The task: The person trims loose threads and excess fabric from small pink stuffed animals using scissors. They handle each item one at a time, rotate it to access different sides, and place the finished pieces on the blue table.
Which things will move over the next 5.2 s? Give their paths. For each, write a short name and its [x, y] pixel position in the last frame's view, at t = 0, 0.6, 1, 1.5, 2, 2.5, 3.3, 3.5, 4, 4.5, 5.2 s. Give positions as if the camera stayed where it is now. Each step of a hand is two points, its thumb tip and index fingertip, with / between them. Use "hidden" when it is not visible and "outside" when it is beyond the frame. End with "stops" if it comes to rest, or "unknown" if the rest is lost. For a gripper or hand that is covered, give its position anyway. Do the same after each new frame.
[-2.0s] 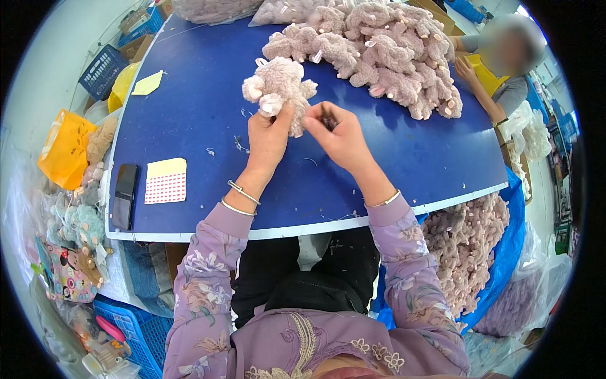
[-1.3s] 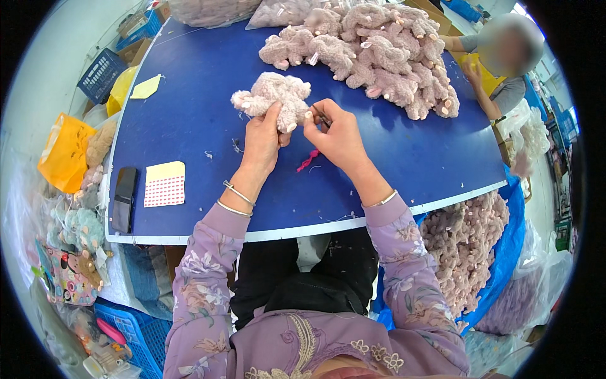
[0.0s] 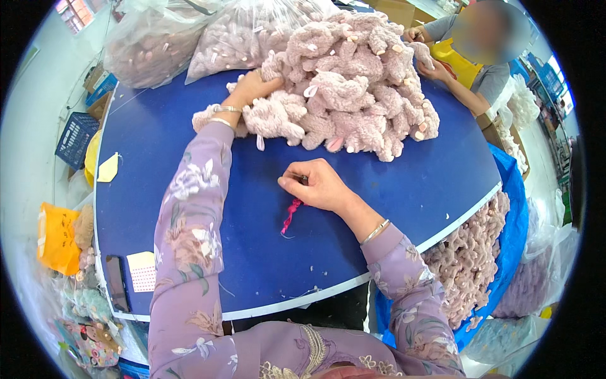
thread snips with pink cord: [301, 179] [355, 216] [374, 217] [375, 213] [370, 244] [317, 260] [300, 290] [282, 272] [283, 270] [319, 260] [401, 302]
pink plush bunny: [210, 118] [210, 118] [210, 118] [210, 118] [278, 232] [284, 252] [282, 266] [281, 259] [282, 258] [287, 262] [446, 237]
left hand: [282, 82]/[273, 78] [227, 113]/[236, 93] [212, 218]/[218, 199] [250, 257]/[245, 253] [260, 253]/[257, 234] [268, 281]/[267, 271] [264, 267]/[264, 260] [265, 267]/[264, 260] [266, 268]/[264, 262] [258, 270]/[262, 269] [233, 263]/[228, 238]
right hand: [281, 182]/[289, 186] [338, 221]/[337, 224] [357, 217]/[353, 219] [361, 211]/[354, 216] [352, 242]/[343, 241] [292, 270]/[294, 254] [289, 293]/[300, 281] [284, 281]/[303, 272] [286, 279]/[305, 270] [301, 265]/[318, 253] [415, 288]/[409, 253]

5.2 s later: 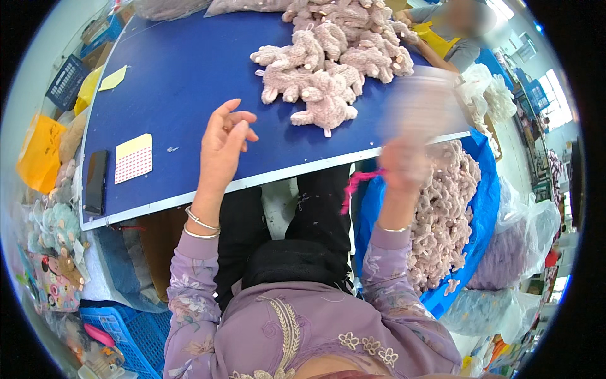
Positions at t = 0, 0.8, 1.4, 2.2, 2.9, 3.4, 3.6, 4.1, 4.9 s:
thread snips with pink cord: [398, 163] [322, 147] [367, 130] [346, 134] [340, 126] [339, 152] [322, 152] [312, 150] [382, 114]
pink plush bunny: [326, 105] [302, 109] [295, 113] [281, 132] [291, 154] [279, 160] [275, 157] [276, 160] [282, 158]
left hand: [243, 122]/[242, 103] [299, 132]/[276, 115] [281, 139]/[281, 124] [266, 139]/[264, 134] [280, 166]/[273, 166] [275, 166]/[261, 168] [268, 160]/[253, 162] [273, 164]/[257, 164] [282, 164]/[266, 167]
right hand: [408, 139]/[396, 114] [312, 148]/[306, 145] [342, 131]/[342, 124] [326, 134]/[331, 136] [315, 132]/[318, 135] [334, 157]/[339, 155] [320, 161]/[328, 157] [310, 162]/[326, 157] [341, 113]/[344, 114]

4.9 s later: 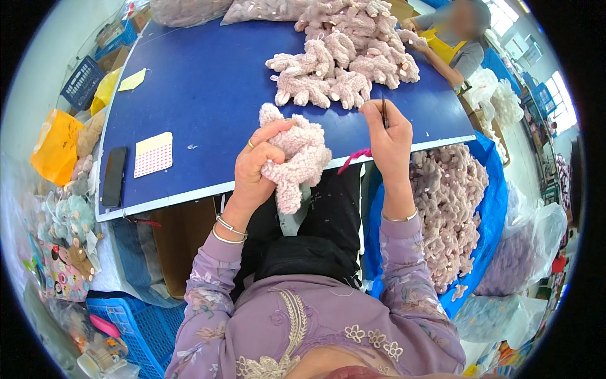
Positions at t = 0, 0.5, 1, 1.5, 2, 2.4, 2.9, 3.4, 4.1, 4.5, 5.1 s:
thread snips with pink cord: [385, 114] [340, 147] [340, 135] [337, 161] [401, 128] [361, 141] [350, 147] [349, 146] [367, 145] [328, 156] [355, 151]
pink plush bunny: [295, 153] [297, 150] [301, 152] [305, 156] [312, 151] [316, 156] [308, 156] [299, 145] [297, 143] [296, 144] [303, 149]
left hand: [295, 160]/[281, 162] [301, 157]/[291, 158] [307, 165]/[298, 161] [295, 156]/[294, 147] [289, 155]/[284, 139] [296, 157]/[296, 143] [285, 128]/[289, 124] [292, 135]/[297, 128] [288, 133]/[290, 123] [290, 132]/[289, 123] [294, 136]/[294, 126]
right hand: [348, 113]/[351, 115] [321, 146]/[325, 139] [325, 134]/[327, 138] [315, 183]/[318, 149] [387, 120]/[379, 127] [336, 155]/[340, 129] [351, 133]/[337, 136] [325, 147]/[330, 138] [342, 146]/[346, 151] [319, 163]/[331, 159] [347, 136]/[342, 151]

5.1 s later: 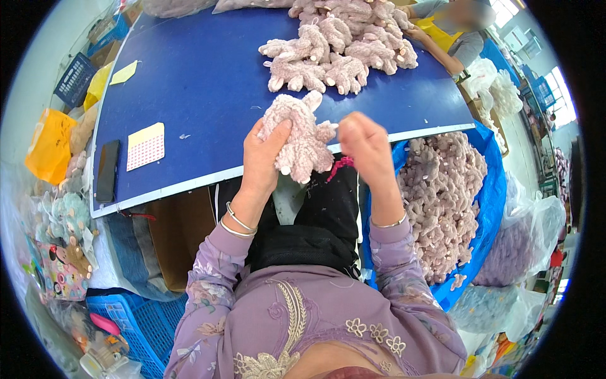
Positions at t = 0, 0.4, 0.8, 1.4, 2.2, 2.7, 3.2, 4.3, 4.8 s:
thread snips with pink cord: [352, 137] [341, 130] [411, 129] [302, 57] [287, 68] [289, 92] [291, 82] [286, 87] [286, 86]
pink plush bunny: [298, 135] [304, 136] [527, 184] hidden hidden hidden hidden hidden hidden
pink plush bunny: [296, 75] [296, 75] [303, 76] [273, 86] [275, 89] [273, 88] [272, 85] [268, 81] [266, 82]
left hand: [288, 122]/[289, 113] [288, 121]/[294, 117] [287, 83]/[281, 74] [244, 95]/[252, 83] [273, 93]/[272, 93] [267, 88]/[262, 89] [266, 85]/[260, 88] [263, 112]/[264, 102] [266, 105]/[267, 102]
right hand: [343, 122]/[339, 138] [324, 129]/[323, 129] [418, 113]/[401, 109] [289, 60]/[291, 65] [282, 59]/[279, 78] [287, 99]/[295, 98] [284, 91]/[291, 91] [287, 99]/[278, 87] [281, 95]/[281, 88]

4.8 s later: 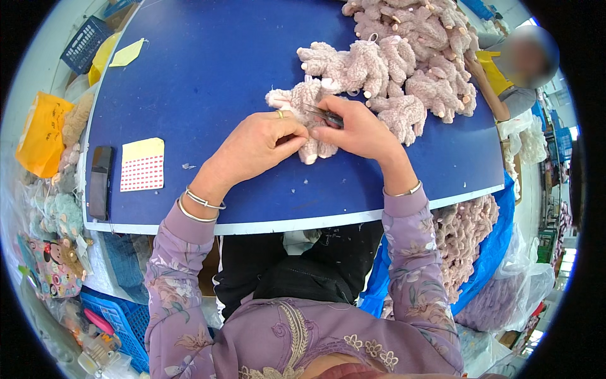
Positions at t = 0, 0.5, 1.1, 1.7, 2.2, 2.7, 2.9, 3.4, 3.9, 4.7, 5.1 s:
thread snips with pink cord: [329, 117] [316, 136] [312, 133] [335, 102] [330, 115] [323, 105] [323, 105] [323, 114] [320, 118] [347, 102] [355, 99]
pink plush bunny: [307, 114] [311, 109] [310, 109] [306, 115] [275, 86] [282, 88] [287, 91] [288, 92] [266, 91] [301, 100] [306, 93]
left hand: [300, 142]/[301, 135] [295, 129]/[294, 128] [296, 129]/[292, 130] [302, 111]/[285, 91] [272, 86]/[286, 81] [287, 95]/[290, 83] [293, 98]/[296, 89] [290, 99]/[288, 83] [254, 79]/[251, 64] [266, 75]/[278, 93] [249, 67]/[265, 93]
right hand: [321, 130]/[321, 117] [316, 140]/[321, 142] [314, 136]/[324, 141] [317, 116]/[331, 118] [308, 117]/[317, 103] [311, 111]/[318, 94] [314, 111]/[321, 96] [314, 118]/[324, 105] [311, 132]/[317, 129] [336, 82]/[335, 97] [353, 78]/[344, 93]

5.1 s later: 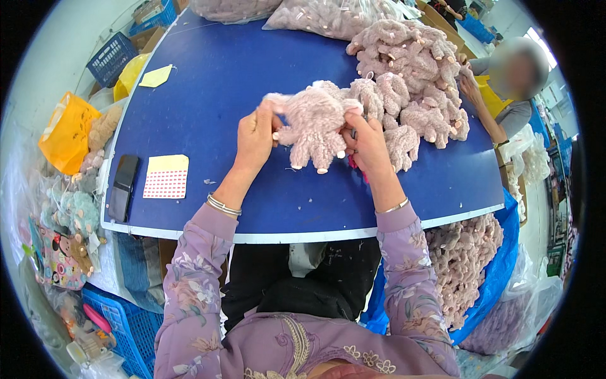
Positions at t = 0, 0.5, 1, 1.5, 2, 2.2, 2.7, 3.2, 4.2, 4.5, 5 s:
thread snips with pink cord: [353, 130] [418, 95] [344, 107] [334, 126] [433, 132] [395, 99] [347, 115] [322, 125] [356, 103] [326, 128] [319, 134]
pink plush bunny: [312, 125] [527, 215] hidden hidden hidden hidden hidden hidden hidden hidden hidden
pink plush bunny: [329, 91] [329, 91] [309, 110] [286, 113] [460, 70] hidden hidden hidden hidden hidden hidden
pink plush bunny: [365, 99] [365, 99] [365, 99] [365, 99] [365, 99] [365, 99] [315, 111] [279, 126] [295, 107] [284, 101] [287, 106]
left hand: [266, 101]/[278, 124] [287, 112]/[292, 124] [288, 109]/[298, 114] [274, 112]/[280, 104] [270, 102]/[289, 104] [279, 108]/[295, 112] [291, 115]/[288, 105] [275, 108]/[290, 93] [280, 110]/[288, 105] [269, 105]/[281, 103] [288, 116]/[293, 106]
right hand: [351, 112]/[344, 124] [405, 94]/[401, 82] [327, 116]/[326, 110] [321, 126]/[319, 121] [447, 108]/[425, 89] [387, 103]/[388, 89] [328, 121]/[329, 118] [324, 115]/[311, 122] [342, 103]/[336, 112] [309, 127]/[316, 115] [306, 134]/[314, 124]

